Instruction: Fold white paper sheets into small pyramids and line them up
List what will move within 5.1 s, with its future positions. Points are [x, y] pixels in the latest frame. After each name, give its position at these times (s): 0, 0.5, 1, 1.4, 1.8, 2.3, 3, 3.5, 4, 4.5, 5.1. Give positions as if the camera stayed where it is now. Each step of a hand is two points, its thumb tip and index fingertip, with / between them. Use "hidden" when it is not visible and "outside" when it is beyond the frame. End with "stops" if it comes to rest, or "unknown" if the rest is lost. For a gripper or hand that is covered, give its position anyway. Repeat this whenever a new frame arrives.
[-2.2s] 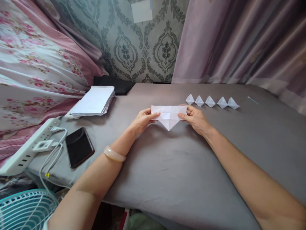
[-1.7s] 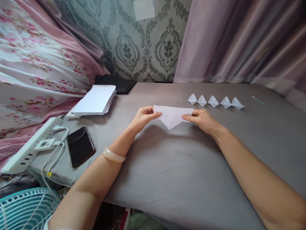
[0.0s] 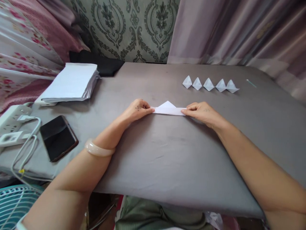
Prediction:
right hand: [181, 110]/[186, 116] [181, 111]/[186, 117] [181, 111]/[185, 117] [181, 112]/[185, 117] [182, 113]/[187, 115] [183, 115]/[177, 117] [169, 122]/[167, 112] [170, 122]/[169, 114] [174, 122]/[173, 116] [177, 119]/[174, 115] [179, 114]/[176, 110]

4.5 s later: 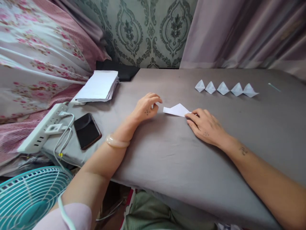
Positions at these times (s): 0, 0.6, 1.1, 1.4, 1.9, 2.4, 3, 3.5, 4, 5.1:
folded white paper sheet: [178, 111] [180, 109] [182, 112] [183, 110] [183, 110] [183, 109] [181, 109] [182, 109] [193, 115] [179, 95]
left hand: [154, 106]/[163, 106] [168, 109]/[171, 111] [176, 105]/[174, 99] [173, 102]/[171, 97] [171, 100]/[172, 98] [171, 98]/[171, 100] [170, 97]/[169, 101] [170, 99]/[169, 101] [180, 113]/[178, 114] [175, 96]/[173, 101]
right hand: [189, 121]/[185, 117] [191, 117]/[188, 113] [200, 109]/[198, 112] [200, 109]/[199, 110] [201, 109]/[200, 109] [202, 108]/[200, 108] [200, 110]/[199, 109] [201, 108]/[200, 109] [208, 102]/[208, 103] [179, 82]/[179, 83]

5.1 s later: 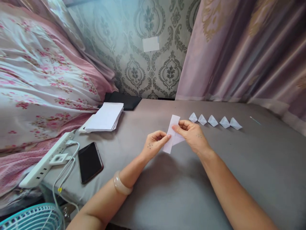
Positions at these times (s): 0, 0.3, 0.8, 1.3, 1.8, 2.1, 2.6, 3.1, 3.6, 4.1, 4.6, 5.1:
folded white paper sheet: [174, 134] [174, 135] [167, 137] [165, 137] [164, 140] [166, 142] [167, 140] [168, 141] [168, 143] [164, 144] [163, 146] [162, 141]
left hand: [170, 135]/[169, 138] [172, 125]/[173, 124] [164, 126]/[166, 125] [163, 127]/[164, 123] [164, 127]/[163, 123] [166, 128]/[166, 124] [166, 128]/[166, 123] [166, 128]/[167, 124] [167, 128]/[168, 125] [163, 126]/[165, 127] [160, 125]/[162, 126] [159, 125]/[162, 126]
right hand: [172, 126]/[173, 124] [171, 128]/[174, 124] [168, 131]/[169, 128] [168, 131]/[164, 124] [167, 130]/[162, 124] [168, 127]/[166, 126] [169, 126]/[166, 124] [168, 125]/[167, 124] [169, 126]/[167, 127] [166, 130]/[163, 130] [163, 131]/[167, 141] [159, 132]/[162, 129]

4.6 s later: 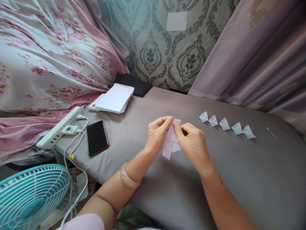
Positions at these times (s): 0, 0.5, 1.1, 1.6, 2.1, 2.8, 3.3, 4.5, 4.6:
folded white paper sheet: [172, 139] [171, 135] [174, 137] [172, 136] [170, 136] [167, 131] [173, 135] [191, 150] [196, 147]
left hand: [173, 118]/[175, 119] [173, 118]/[174, 119] [175, 120]/[174, 122] [172, 118]/[172, 120] [171, 117]/[171, 120] [171, 117]/[171, 119] [174, 119]/[173, 119] [176, 129]/[183, 126] [176, 132]/[182, 129]
right hand: [175, 125]/[176, 135] [171, 125]/[173, 122] [172, 126]/[174, 120] [173, 125]/[171, 120] [173, 125]/[170, 117] [177, 128]/[169, 115] [181, 119]/[176, 121] [179, 128]/[180, 133] [179, 130]/[180, 134]

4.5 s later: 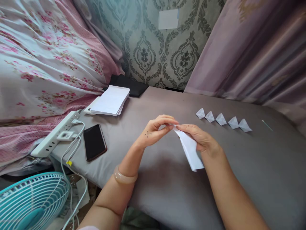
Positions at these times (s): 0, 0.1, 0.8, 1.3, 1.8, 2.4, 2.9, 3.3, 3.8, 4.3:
folded white paper sheet: [189, 148] [193, 145] [191, 122] [197, 123] [196, 123] [187, 126] [188, 129] [188, 128] [181, 132] [170, 130]
left hand: [173, 128]/[179, 124] [173, 131]/[179, 127] [176, 126]/[175, 128] [185, 132]/[183, 132] [187, 133]/[185, 133] [183, 128]/[182, 127] [184, 130]/[183, 130] [184, 130]/[183, 129] [175, 122]/[176, 118] [167, 117]/[167, 117]
right hand: [175, 126]/[177, 132] [176, 129]/[177, 132] [201, 114]/[194, 109] [202, 112]/[198, 115] [201, 109]/[197, 112] [189, 114]/[188, 114] [192, 114]/[189, 115] [192, 114]/[188, 115] [181, 121]/[178, 120] [174, 123]/[177, 121]

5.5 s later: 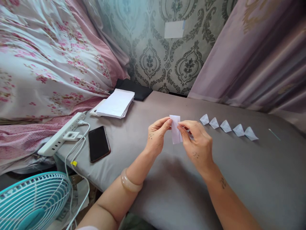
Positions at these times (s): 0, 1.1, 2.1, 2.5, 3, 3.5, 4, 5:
folded white paper sheet: [176, 130] [174, 131] [173, 137] [174, 139] [176, 139] [174, 138] stops
left hand: [171, 121]/[172, 119] [172, 122]/[173, 119] [176, 123]/[177, 121] [177, 124]/[178, 121] [179, 125]/[180, 122] [178, 125]/[179, 123] [178, 125]/[179, 125] [174, 122]/[175, 123]
right hand: [182, 128]/[178, 125] [179, 130]/[173, 119] [178, 127]/[175, 123] [180, 125]/[179, 123] [180, 125]/[178, 125] [180, 126]/[177, 126] [180, 128]/[176, 128] [173, 128]/[174, 124]

